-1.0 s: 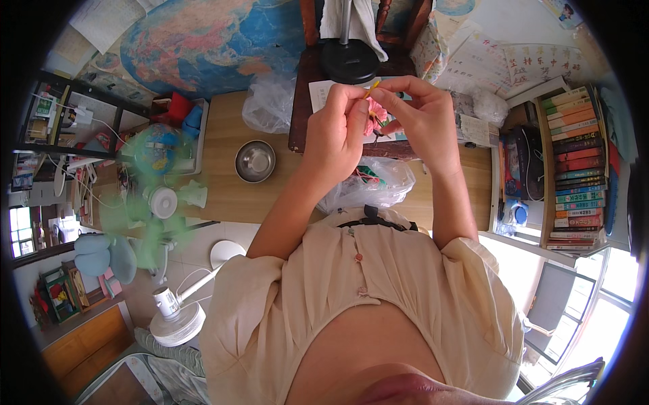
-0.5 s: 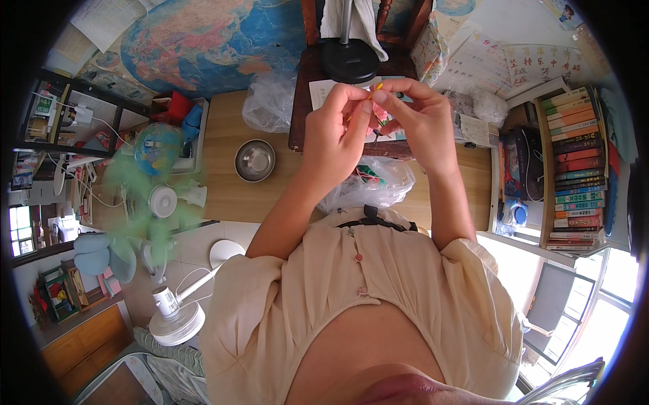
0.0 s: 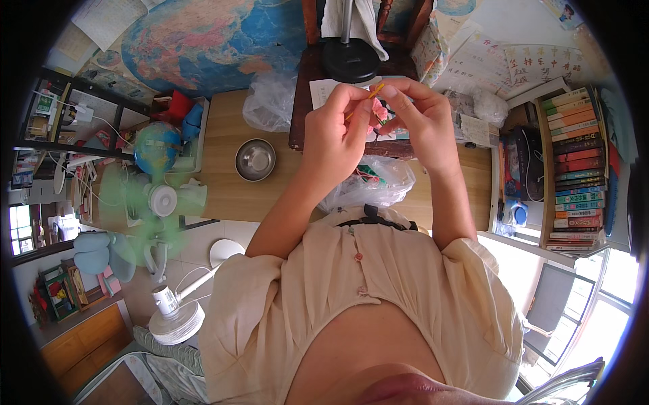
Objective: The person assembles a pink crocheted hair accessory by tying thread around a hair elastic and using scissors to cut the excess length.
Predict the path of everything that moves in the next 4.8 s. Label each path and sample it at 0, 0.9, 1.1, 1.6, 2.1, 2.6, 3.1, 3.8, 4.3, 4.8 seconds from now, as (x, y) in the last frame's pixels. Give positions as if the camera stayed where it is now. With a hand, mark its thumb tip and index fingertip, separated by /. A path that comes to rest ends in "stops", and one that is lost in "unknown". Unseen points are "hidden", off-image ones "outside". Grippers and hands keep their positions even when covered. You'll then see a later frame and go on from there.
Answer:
pink crocheted piece with hair elastic: (377, 114) (377, 114) (377, 114) (377, 114) (377, 114) (377, 114) (363, 96) (340, 102) (352, 103) (435, 136)
yellow plastic yarn needle: (374, 92) (375, 99) (377, 105) (369, 99) (379, 68) (375, 59) (423, 29) (496, 64) (399, 103) (435, 61)
left hand: (371, 103)/(372, 100) (366, 110)/(376, 105) (360, 104)/(365, 100) (356, 91)/(357, 89) (367, 75)/(370, 75) (364, 66)/(367, 41) (356, 95)/(353, 80) (325, 89)/(311, 69) (344, 101)/(330, 102) (415, 139)/(385, 112)
right hand: (385, 89)/(377, 91) (394, 85)/(385, 89) (419, 73)/(406, 75) (444, 72)/(435, 73) (394, 76)/(388, 68) (393, 71)/(392, 66) (428, 51)/(413, 55) (492, 85)/(477, 81) (388, 125)/(386, 122) (429, 83)/(415, 85)

